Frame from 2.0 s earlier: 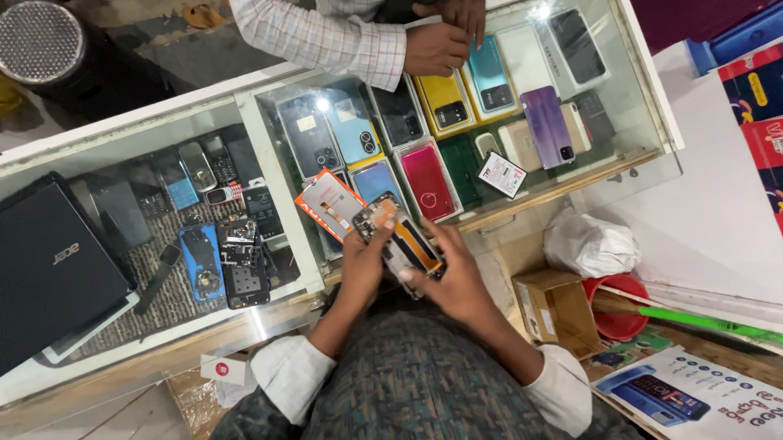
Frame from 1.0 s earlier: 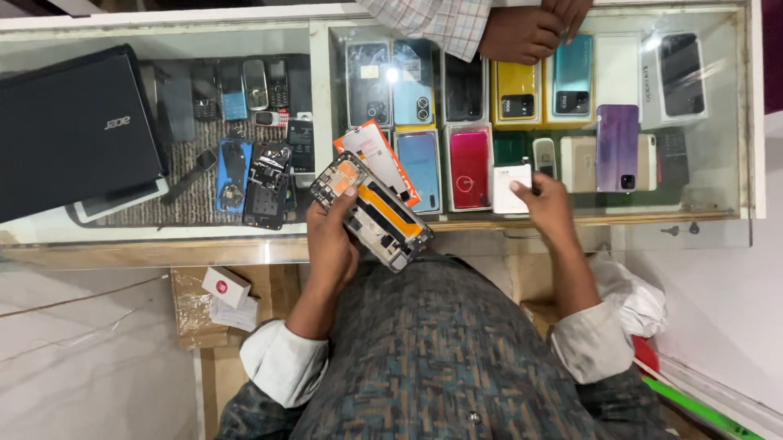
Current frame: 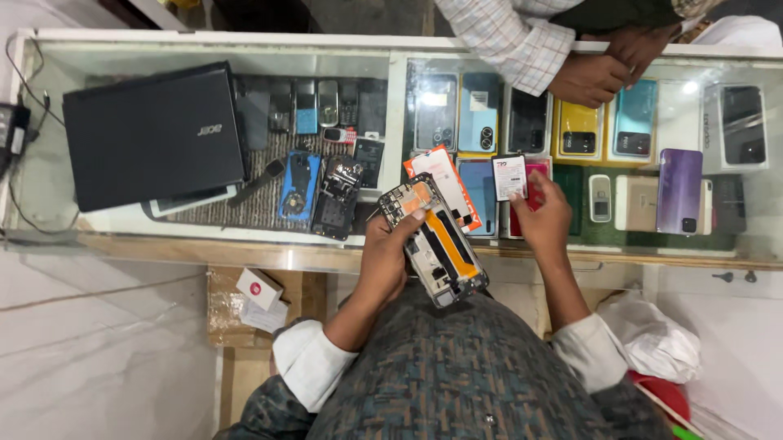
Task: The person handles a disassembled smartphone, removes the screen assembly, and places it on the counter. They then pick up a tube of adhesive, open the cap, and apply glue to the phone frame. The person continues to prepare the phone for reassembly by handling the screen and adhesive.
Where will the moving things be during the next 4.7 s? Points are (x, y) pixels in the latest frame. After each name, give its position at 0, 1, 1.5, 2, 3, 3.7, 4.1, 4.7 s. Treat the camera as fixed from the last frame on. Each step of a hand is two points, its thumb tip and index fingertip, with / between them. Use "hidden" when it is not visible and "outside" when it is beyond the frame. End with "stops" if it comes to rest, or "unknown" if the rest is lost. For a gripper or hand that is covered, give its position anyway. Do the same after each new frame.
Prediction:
disassembled smartphone frame: (432, 241) (428, 261) (484, 241) (539, 247) (483, 234) (363, 241) (374, 244) (405, 228)
phone screen assembly with orange flex cable: (444, 186) (444, 186) (444, 186) (444, 186) (444, 186) (444, 186) (444, 184) (474, 180)
left hand: (419, 215)/(429, 206) (431, 229)/(438, 224) (463, 234)/(478, 231) (528, 241)/(535, 238) (482, 227)/(482, 222) (359, 235)/(359, 227) (369, 240)/(371, 232) (405, 223)/(408, 221)
right hand: (512, 189)/(533, 165) (469, 277)/(475, 295) (518, 265)/(514, 279) (569, 275)/(567, 279) (524, 254)/(514, 255) (456, 221)/(479, 185) (439, 216)/(473, 169) (469, 213)/(508, 167)

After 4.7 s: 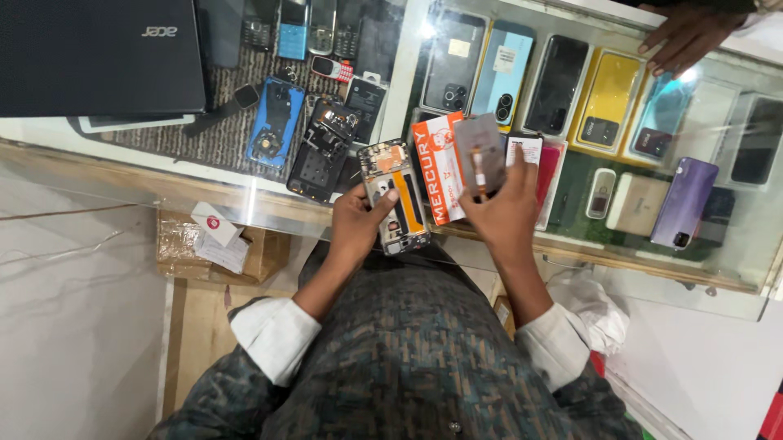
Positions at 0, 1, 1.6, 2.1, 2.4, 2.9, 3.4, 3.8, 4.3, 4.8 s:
disassembled smartphone frame: (394, 197) (446, 176) (466, 189) (451, 165) (448, 170) (447, 194) stops
phone screen assembly with orange flex cable: (481, 155) (523, 172) (521, 189) stops
left hand: (394, 191)/(398, 188) (442, 176)/(449, 168) (454, 185)/(458, 176) (432, 162)/(442, 157) (423, 170)/(428, 161) (434, 225)/(442, 204) (484, 436)/(496, 423) outside outside outside
right hand: (466, 190)/(521, 146) (506, 202)/(557, 170) (488, 193)/(483, 185) (445, 188)/(457, 170) (431, 201)/(449, 176) (436, 233)/(471, 208) outside outside outside outside

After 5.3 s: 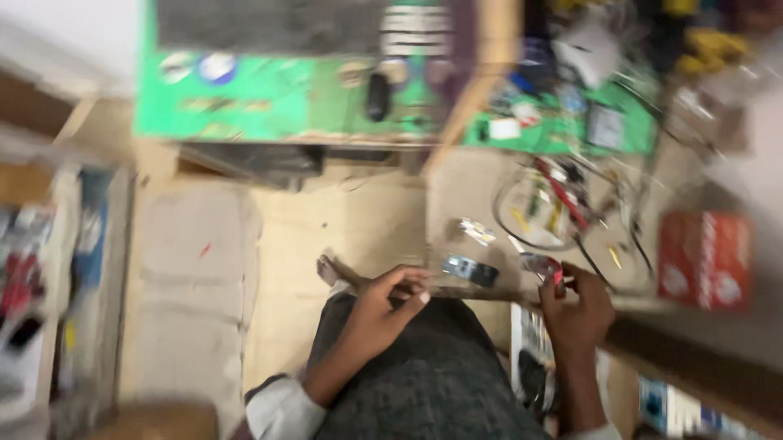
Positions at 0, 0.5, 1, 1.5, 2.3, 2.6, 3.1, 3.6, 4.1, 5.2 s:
red and white adhesive tube: (544, 268) (247, 314) (71, 394) outside outside outside outside outside outside outside
left hand: (428, 298)/(431, 273) (232, 304)/(236, 284) (53, 390)/(52, 375) outside outside outside outside outside outside outside
right hand: (551, 275)/(565, 265) (233, 284)/(202, 278) (26, 384)/outside outside outside outside outside outside outside outside

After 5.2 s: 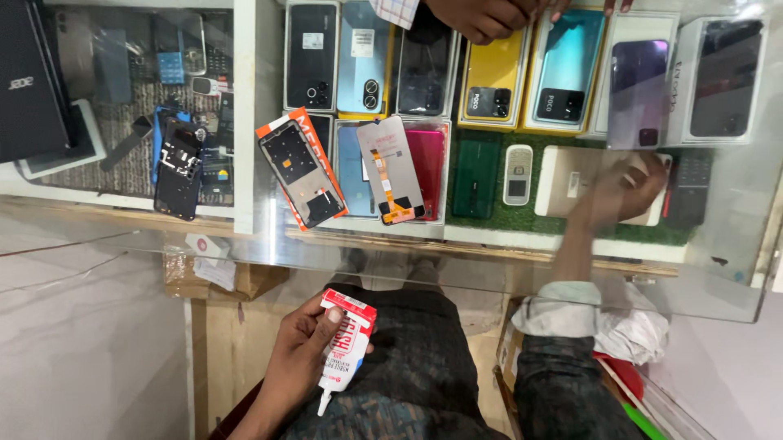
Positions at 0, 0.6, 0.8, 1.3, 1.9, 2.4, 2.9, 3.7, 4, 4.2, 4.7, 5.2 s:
phone screen assembly with orange flex cable: (390, 170) (390, 170) (390, 170) (390, 170) (390, 170) (390, 170) (390, 170) (383, 153) (395, 150) (401, 153) (387, 143) (418, 122)
red and white adhesive tube: (345, 343) (356, 343) (357, 340) (358, 313) (261, 301) (218, 281) (272, 281) (271, 251) (243, 236) (248, 236) (277, 243) (286, 233)
purple smartphone: (637, 94) (635, 73) stops
wooden display case flap door: (471, 253) (471, 253) (471, 253) (478, 254) (490, 258) (460, 255) stops
left hand: (337, 309)/(358, 313) (347, 309)/(367, 315) (348, 307)/(368, 312) (347, 281)/(371, 283) (243, 265)/(275, 266) (201, 244)/(239, 243) (272, 253)/(288, 260) (269, 219)/(284, 227) (243, 206)/(257, 217) (249, 205)/(264, 216) (277, 212)/(291, 221) (285, 205)/(297, 216)
right hand: (642, 148)/(666, 140) (582, 135)/(608, 108) (575, 167)/(611, 146) (532, 245)/(502, 223) (605, 284)/(545, 260) (485, 271)/(475, 271) (301, 275)/(314, 241) (380, 178)/(407, 134) (393, 175)/(427, 138) (400, 171)/(433, 131) (392, 156)/(425, 99) (416, 143)/(462, 73)

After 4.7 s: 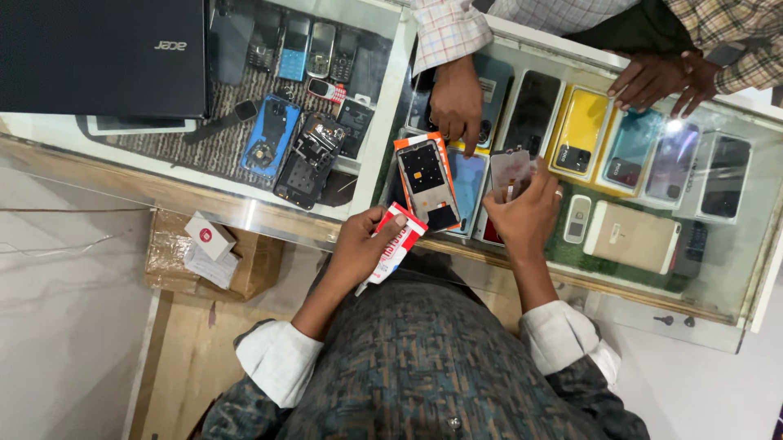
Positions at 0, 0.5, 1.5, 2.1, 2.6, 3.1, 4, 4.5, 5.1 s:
phone screen assembly with orange flex cable: (511, 180) (544, 169) (537, 170) stops
red and white adhesive tube: (391, 246) (401, 239) (406, 250) (447, 263) (448, 278) (444, 270) (436, 258) (431, 243) (430, 232)
left hand: (402, 219)/(404, 229) (412, 214)/(410, 225) (416, 224)/(417, 230) (470, 228)/(461, 231) (467, 214)/(464, 234) (459, 216)/(458, 225) (448, 203)/(439, 221) (448, 199)/(439, 209) (451, 197)/(433, 208)
right hand: (492, 189)/(542, 151) (517, 182)/(577, 139) (495, 221)/(502, 204) (480, 235)/(476, 222) (483, 232)/(487, 218) (475, 230)/(473, 214) (457, 216)/(464, 213) (454, 214)/(454, 207) (457, 205)/(456, 205)

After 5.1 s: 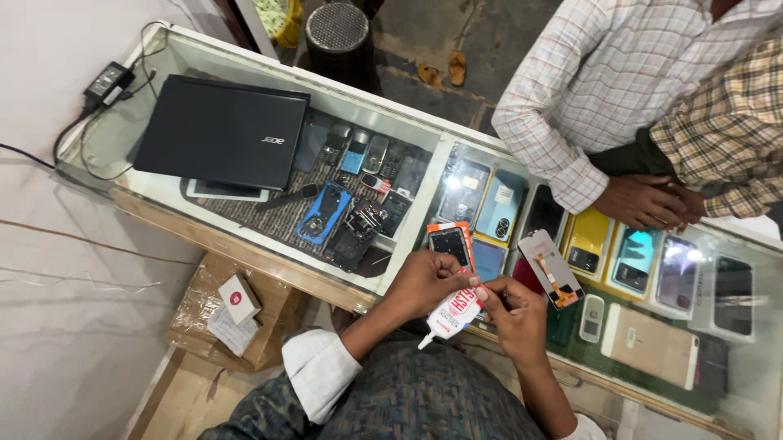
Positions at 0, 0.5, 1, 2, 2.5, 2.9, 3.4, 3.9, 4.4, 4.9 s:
red and white adhesive tube: (454, 312) (453, 309) (452, 315) (461, 329) (464, 318) (458, 311) (466, 322) (451, 345) (456, 358) (457, 348)
left hand: (475, 281)/(458, 289) (475, 279)/(454, 290) (466, 281)/(460, 290) (481, 303)/(473, 306) (483, 290)/(472, 300) (472, 283)/(459, 289) (474, 304)/(469, 298) (459, 326)/(455, 321) (465, 337)/(455, 337) (469, 319)/(456, 334)
right hand: (480, 290)/(478, 291) (477, 289)/(478, 285) (472, 293)/(474, 285) (480, 318)/(480, 315) (481, 302)/(485, 303) (473, 294)/(476, 292) (485, 305)/(484, 301) (464, 331)/(464, 335) (469, 347)/(471, 364) (471, 337)/(475, 355)

